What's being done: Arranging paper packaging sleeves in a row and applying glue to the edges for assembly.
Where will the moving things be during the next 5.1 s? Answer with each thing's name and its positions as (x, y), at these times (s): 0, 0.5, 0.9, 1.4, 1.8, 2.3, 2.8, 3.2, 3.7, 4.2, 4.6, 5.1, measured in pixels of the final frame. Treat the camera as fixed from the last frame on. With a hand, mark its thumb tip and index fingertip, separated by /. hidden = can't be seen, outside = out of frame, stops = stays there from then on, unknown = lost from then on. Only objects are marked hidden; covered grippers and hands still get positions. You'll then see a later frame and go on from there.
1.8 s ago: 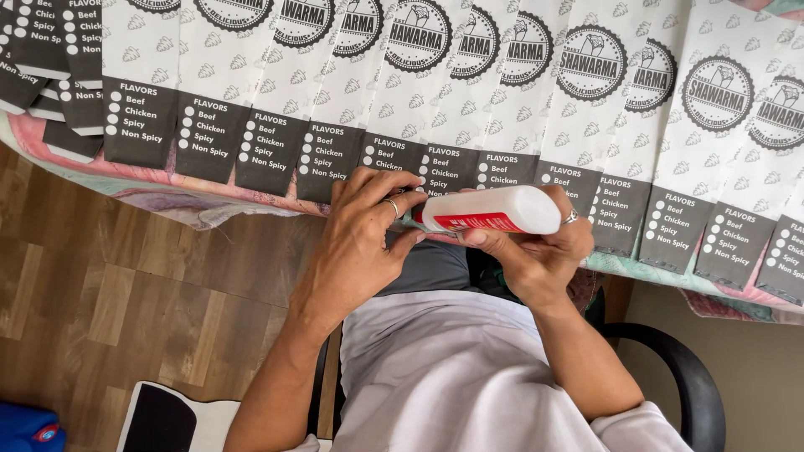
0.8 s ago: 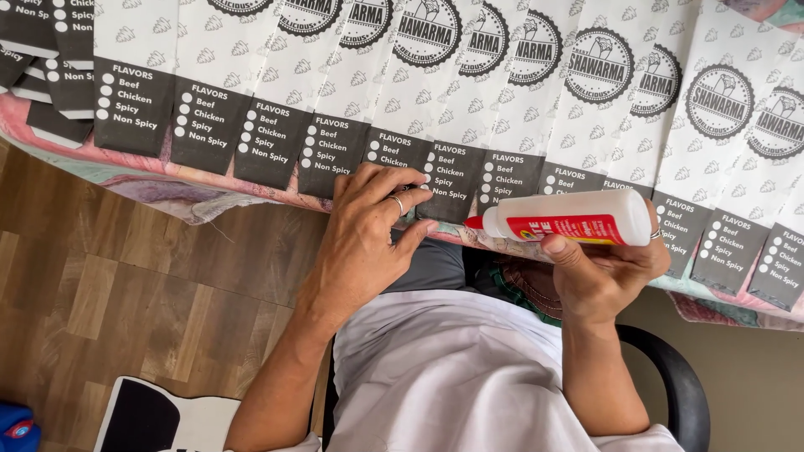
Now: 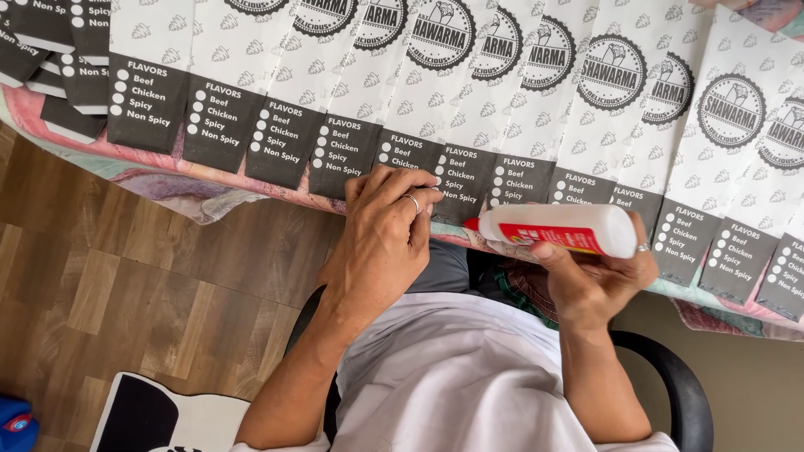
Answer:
white glue bottle with red nozzle: (555, 230) (567, 229) (525, 198) (457, 196) (445, 190) (486, 207) (504, 208) (465, 196) (456, 174) (376, 159) (400, 167) (445, 172)
left hand: (426, 207)/(440, 204) (416, 207)/(438, 200) (387, 196)/(383, 189) (367, 224)/(381, 187) (371, 222)/(379, 192) (379, 203)/(380, 192) (370, 194)/(378, 192) (359, 197)/(381, 191) (318, 190)/(313, 182) (308, 212)/(310, 179) (311, 213)/(312, 179) (318, 194)/(313, 181)
right hand: (524, 240)/(560, 223) (552, 247)/(599, 257) (510, 218)/(549, 223) (441, 215)/(479, 212) (428, 209)/(461, 202) (484, 233)/(517, 206) (497, 230)/(528, 206) (459, 218)/(489, 192) (438, 192)/(466, 192) (358, 184)/(386, 182) (385, 190)/(415, 191) (430, 193)/(472, 203)

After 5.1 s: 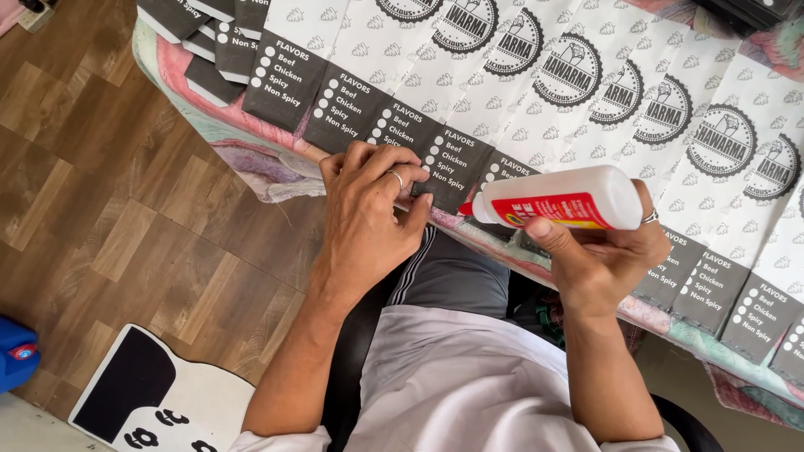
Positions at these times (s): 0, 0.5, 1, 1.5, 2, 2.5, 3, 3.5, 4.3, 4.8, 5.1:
white glue bottle with red nozzle: (555, 201) (518, 196) (492, 182) (667, 283) (666, 302) (475, 155) (440, 144) (425, 145) (476, 169) (472, 168) (434, 141)
left hand: (425, 196)/(425, 183) (419, 191)/(424, 182) (405, 188)/(424, 181) (404, 202)/(422, 187) (354, 177)/(360, 172) (366, 174)/(370, 172) (354, 194)/(371, 168) (362, 195)/(369, 163) (363, 174)/(373, 166) (352, 163)/(373, 156) (315, 142)/(314, 142)
right hand: (535, 218)/(575, 236) (497, 212)/(540, 237) (468, 199)/(502, 212) (678, 301)/(669, 302) (678, 309)/(675, 347) (452, 172)/(501, 209) (423, 161)/(463, 190) (406, 167)/(464, 201) (457, 183)/(498, 224) (453, 185)/(474, 184) (412, 158)/(436, 152)

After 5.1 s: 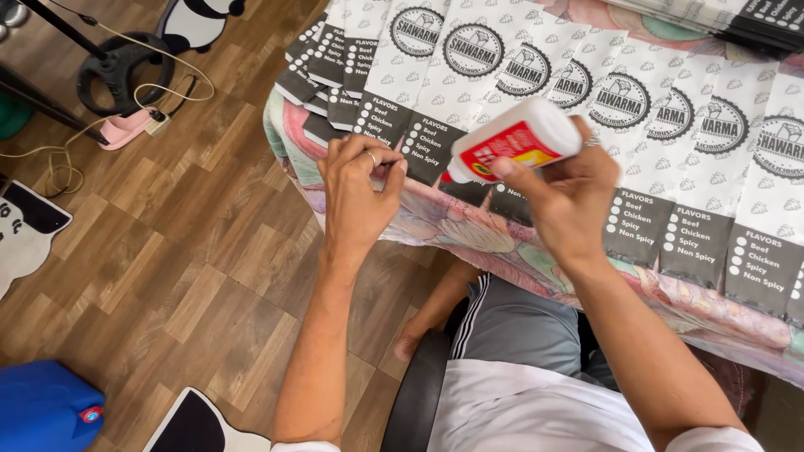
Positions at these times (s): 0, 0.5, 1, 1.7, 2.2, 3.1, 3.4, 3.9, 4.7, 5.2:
white glue bottle with red nozzle: (513, 144) (439, 125) (439, 120) (463, 131) (449, 123) (411, 97) (392, 92) (379, 92) (425, 101) (401, 99)
left hand: (403, 165)/(402, 164) (394, 184)/(399, 168) (397, 187)/(400, 167) (404, 170)/(401, 164) (387, 166)/(402, 164) (355, 153)/(357, 133) (355, 158)/(358, 130) (359, 159)/(355, 132) (369, 141)/(359, 133) (349, 144)/(361, 130)
right hand: (494, 160)/(514, 155) (428, 144)/(449, 113) (426, 140)/(448, 109) (457, 153)/(478, 123) (441, 140)/(464, 112) (394, 111)/(405, 94) (379, 108)/(390, 94) (362, 106)/(379, 92) (409, 116)/(435, 112) (386, 115)/(401, 98)

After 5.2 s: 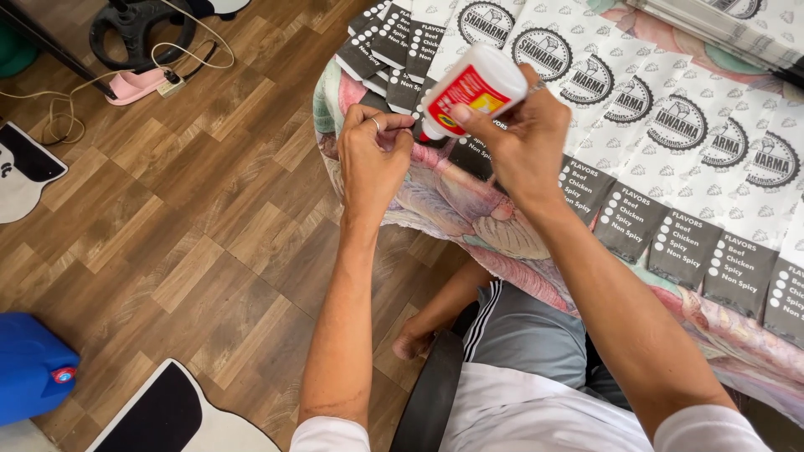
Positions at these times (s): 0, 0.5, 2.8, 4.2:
white glue bottle with red nozzle: (471, 93) (454, 78) outside outside
right hand: (453, 107)/(470, 91) (433, 94)/(462, 58) outside outside

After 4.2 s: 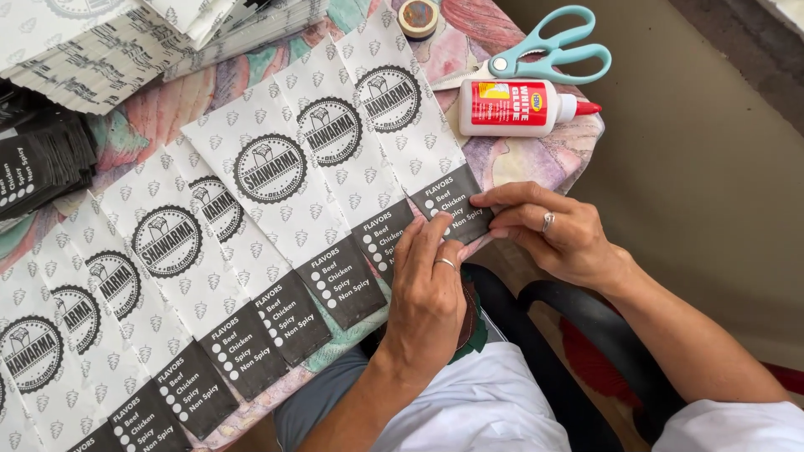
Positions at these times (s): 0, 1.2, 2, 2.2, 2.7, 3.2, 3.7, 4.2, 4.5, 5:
shawarma paper sleeve: (289, 198) (289, 198) (289, 198) (289, 198) (289, 198) (289, 198) (294, 199) (307, 203) stops
left hand: (463, 244)/(458, 248) (455, 246)/(456, 240) (409, 290)/(406, 290) (401, 287)/(405, 288) (401, 280)/(386, 288) (413, 274)/(394, 277) (352, 338)/(338, 321) (357, 331)/(358, 335) (351, 321)/(350, 328) (354, 322)/(346, 312)
right hand: (486, 226)/(487, 226) (479, 207)/(476, 202) (445, 281)/(440, 269) (442, 270)/(443, 268) (405, 270)/(421, 252) (417, 261)/(422, 252) (383, 328)/(363, 310) (394, 315)/(391, 308) (379, 304)/(386, 305) (374, 293)/(374, 291)

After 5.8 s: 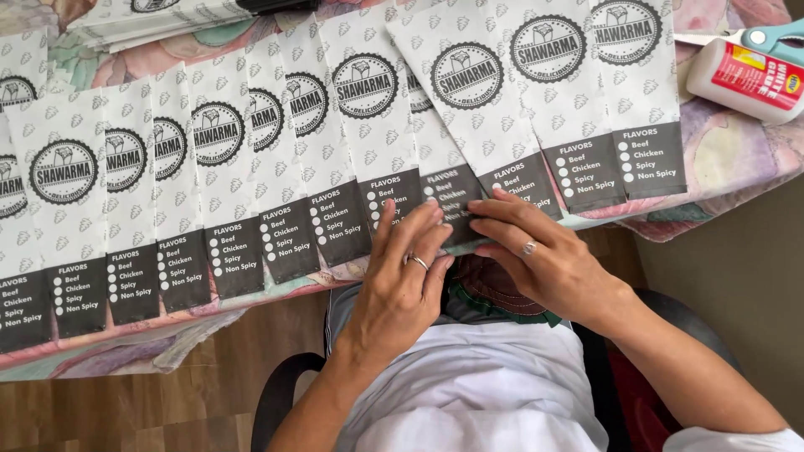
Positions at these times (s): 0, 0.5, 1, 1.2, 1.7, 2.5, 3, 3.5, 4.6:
shawarma paper sleeve: (433, 136) (432, 135) (434, 137) (431, 136) (426, 139) (414, 143) stops
left hand: (449, 249)/(448, 225) (445, 242)/(446, 246) (445, 237)/(440, 230) (441, 237)/(433, 230) (434, 235)/(440, 227) (390, 264)/(383, 258) (382, 246)/(375, 250) (383, 239)/(376, 232) (332, 276)/(328, 271)
right hand: (482, 248)/(473, 221) (497, 231)/(494, 235) (466, 229)/(471, 210) (483, 220)/(478, 213) (484, 219)/(474, 211) (425, 258)/(424, 252) (419, 236)/(425, 238) (414, 230)/(411, 224) (364, 274)/(362, 261)

